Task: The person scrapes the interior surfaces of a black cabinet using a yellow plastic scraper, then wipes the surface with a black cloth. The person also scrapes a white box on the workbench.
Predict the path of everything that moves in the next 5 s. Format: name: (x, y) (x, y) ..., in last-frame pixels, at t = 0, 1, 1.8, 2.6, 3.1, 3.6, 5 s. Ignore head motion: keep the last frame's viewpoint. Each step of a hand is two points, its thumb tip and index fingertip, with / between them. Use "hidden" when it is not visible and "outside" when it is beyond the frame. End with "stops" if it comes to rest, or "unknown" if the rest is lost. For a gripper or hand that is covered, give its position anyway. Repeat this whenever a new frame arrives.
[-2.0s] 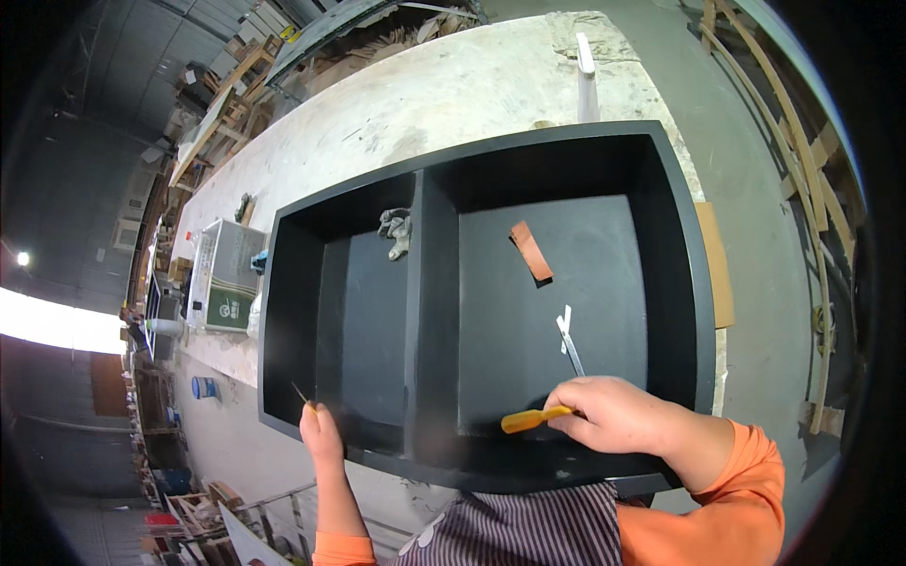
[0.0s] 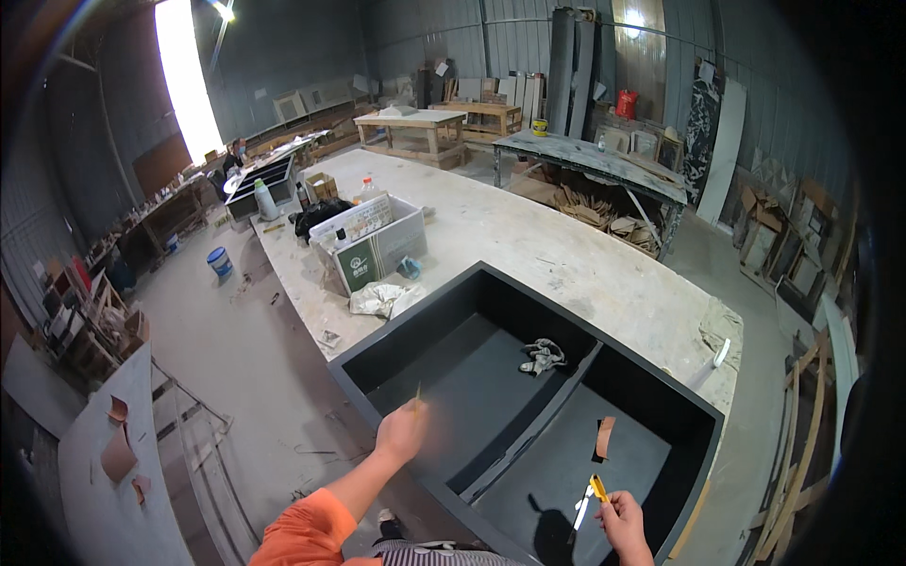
wide yellow plastic scraper: (418, 399) (293, 456) (221, 432) (198, 307) (185, 281) (191, 249) (215, 219)
narrow yellow plastic spatula: (603, 495) (329, 451) (216, 378) (211, 297) (192, 274) (197, 243) (221, 205)
left hand: (424, 406)/(420, 415) (295, 455)/(308, 465) (229, 430)/(231, 439) (196, 310)/(203, 309) (183, 283)/(188, 283) (189, 251)/(192, 252) (211, 220)/(213, 222)
right hand: (603, 503)/(603, 503) (332, 457)/(334, 454) (219, 379)/(220, 379) (214, 296)/(214, 296) (194, 273)/(194, 272) (199, 242)/(198, 242) (219, 205)/(221, 205)

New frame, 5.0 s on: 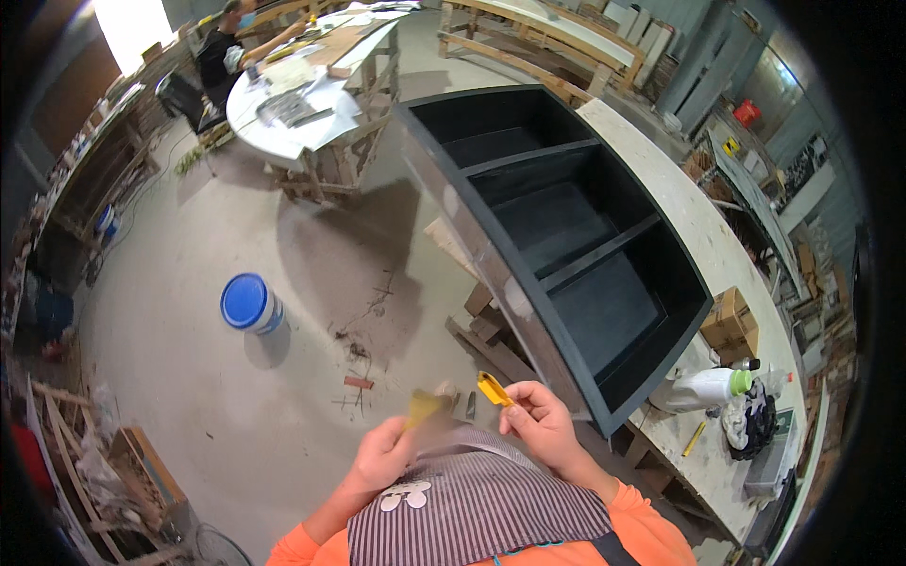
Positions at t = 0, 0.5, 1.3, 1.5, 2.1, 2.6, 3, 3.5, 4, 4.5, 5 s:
wide yellow plastic scraper: (419, 415) (430, 284) (441, 142) (446, 144) (440, 155) stops
narrow yellow plastic spatula: (503, 399) (564, 346) (530, 248) (523, 229) (524, 202) (520, 192) (519, 191) (517, 189) (518, 180) stops
left hand: (410, 429)/(420, 428) (431, 294)/(438, 303) (439, 146)/(444, 155) (443, 148)/(446, 155) (442, 157)/(440, 165) (438, 159)/(440, 165) (434, 163)/(429, 165) (435, 160)/(433, 164) stops
right hand: (508, 411)/(500, 396) (566, 353)/(559, 347) (534, 250)/(520, 249) (529, 231)/(518, 230) (523, 205)/(524, 203) (517, 201)/(526, 191) (515, 200)/(526, 190) (512, 198)/(525, 188) (510, 186)/(525, 180) (508, 183)/(531, 173) (506, 184)/(532, 174)

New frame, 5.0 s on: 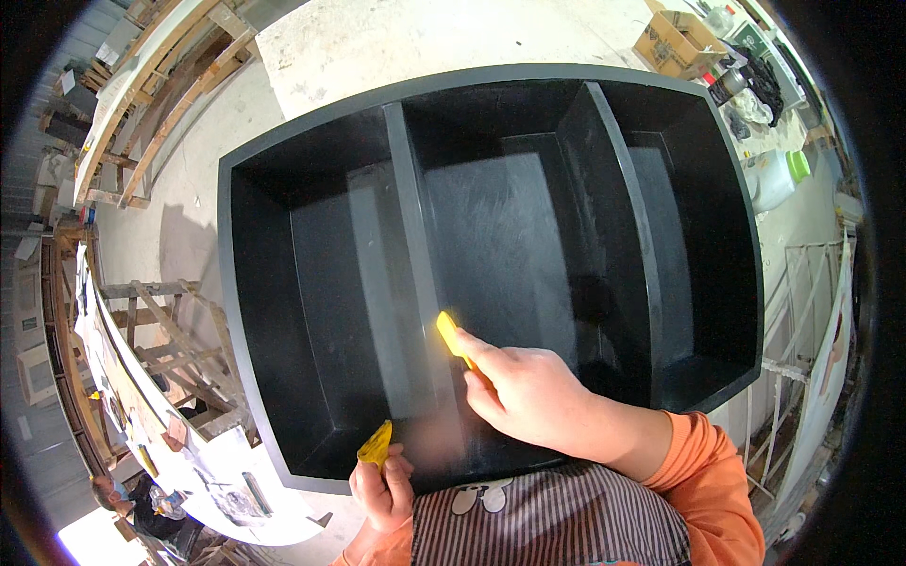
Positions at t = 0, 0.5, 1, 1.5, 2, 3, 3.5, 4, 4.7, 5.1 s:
wide yellow plastic scraper: (375, 450) (375, 450) (376, 450) (375, 452) (375, 455) (376, 462) (377, 455) (342, 459) (271, 460) (288, 445)
narrow yellow plastic spatula: (460, 348) (451, 354) (462, 383) (547, 415) (482, 302) (439, 276) (636, 410) (654, 453) (646, 447) (644, 440)
left hand: (388, 458)/(393, 450) (388, 459)/(392, 449) (387, 456)/(393, 452) (388, 457)/(394, 459) (389, 459)/(392, 463) (389, 465)/(390, 464) (390, 460)/(394, 457) (353, 472)/(358, 459) (281, 463)/(282, 449) (298, 454)/(299, 439)
right hand: (473, 389)/(460, 326) (464, 394)/(452, 336) (483, 414)/(458, 357) (555, 430)/(545, 405) (493, 311)/(507, 290) (443, 275)/(449, 251) (595, 417)/(617, 402) (617, 427)/(631, 433) (613, 418)/(629, 427) (615, 414)/(629, 422)

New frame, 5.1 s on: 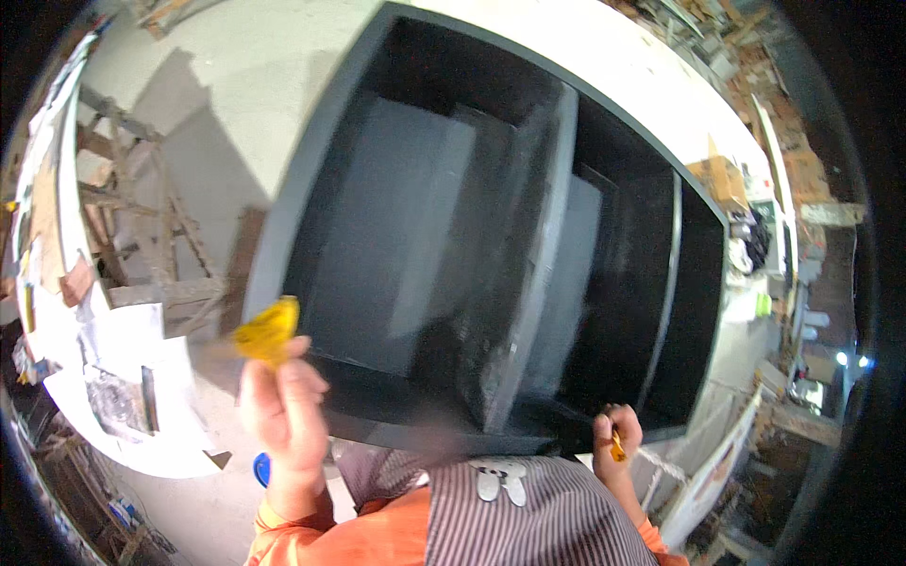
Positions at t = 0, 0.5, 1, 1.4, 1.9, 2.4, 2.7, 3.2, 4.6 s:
wide yellow plastic scraper: (272, 347) (317, 327) (400, 349) (482, 374) (485, 376) (492, 381) (497, 385) (498, 388) (374, 349)
narrow yellow plastic spatula: (617, 444) (609, 432) (572, 398) (551, 404) (535, 396) (530, 394) (528, 396) (524, 397) (550, 343)
left hand: (284, 364)/(289, 344) (323, 350)/(317, 332) (392, 368)/(409, 356) (469, 397)/(490, 385) (471, 400)/(485, 385) (477, 410)/(477, 395) (481, 413)/(478, 402) (481, 413)/(478, 399) (373, 373)/(354, 361)
right hand: (598, 417)/(605, 428) (595, 408)/(604, 422) (566, 415)/(549, 405) (555, 417)/(521, 425) (542, 411)/(523, 410) (538, 412)/(523, 408) (536, 414)/(523, 410) (533, 416)/(521, 410) (565, 332)/(534, 310)

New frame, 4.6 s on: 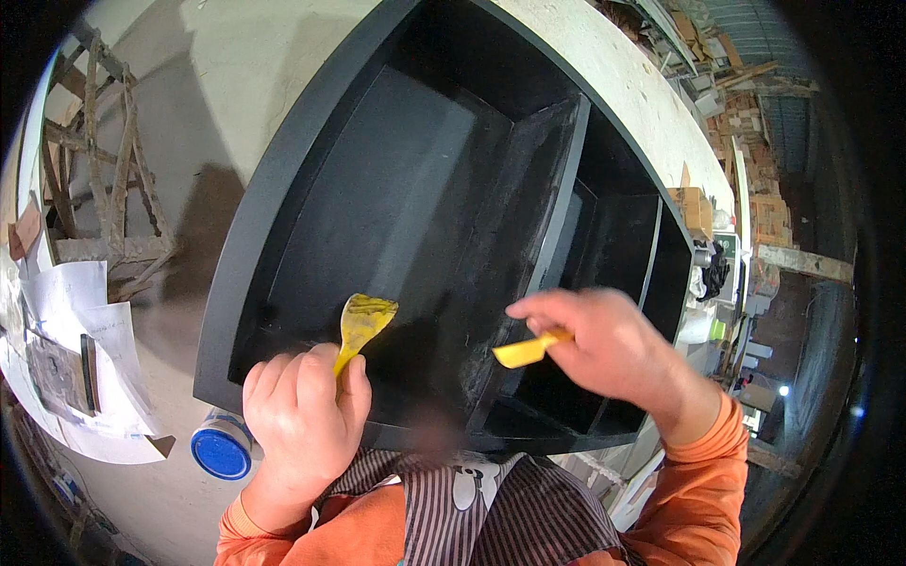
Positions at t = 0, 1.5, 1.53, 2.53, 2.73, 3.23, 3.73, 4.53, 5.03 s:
wide yellow plastic scraper: (354, 337) (343, 335) (342, 334) (343, 334) (342, 333) (341, 331) (316, 323) (329, 349) (325, 357)
narrow yellow plastic spatula: (538, 345) (527, 302) (528, 299) (521, 306) (510, 328) (579, 298) (577, 371) (501, 392) (490, 361)
left hand: (349, 363)/(332, 350) (338, 358)/(324, 346) (338, 358)/(324, 346) (338, 355)/(324, 346) (337, 355)/(323, 347) (338, 352)/(325, 346) (322, 346)/(305, 349) (319, 358)/(297, 341) (315, 369)/(295, 349)
right hand: (553, 336)/(525, 311) (530, 296)/(546, 276) (530, 292)/(546, 273) (515, 297)/(528, 270) (514, 315)/(518, 286) (598, 312)/(602, 286) (573, 384)/(574, 382) (488, 423)/(512, 382) (465, 414)/(499, 364)

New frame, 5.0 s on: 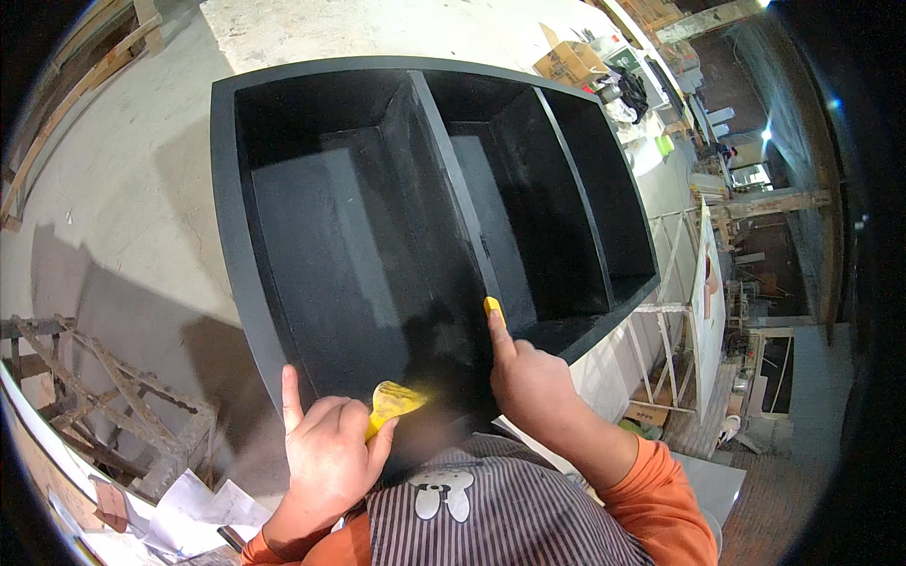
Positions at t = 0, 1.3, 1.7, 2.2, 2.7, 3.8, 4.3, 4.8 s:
wide yellow plastic scraper: (385, 409) (376, 403) (362, 397) (538, 380) (600, 256) (611, 244) (603, 251) (609, 255)
narrow yellow plastic spatula: (495, 318) (507, 360) (511, 426) (572, 385) (621, 293) (627, 283) (619, 291) (627, 297)
left hand: (385, 421)/(363, 419) (378, 415)/(355, 420) (367, 408)/(344, 413) (557, 384)/(550, 376) (459, 357)/(443, 348) (405, 362)/(396, 388) (388, 385)/(387, 398) (365, 396)/(374, 422)
right hand: (507, 368)/(503, 316) (522, 396)/(517, 344) (524, 439)/(521, 428) (557, 418)/(539, 394) (596, 285)/(598, 286) (604, 271)/(603, 269) (598, 276)/(602, 280) (604, 281)/(606, 275)

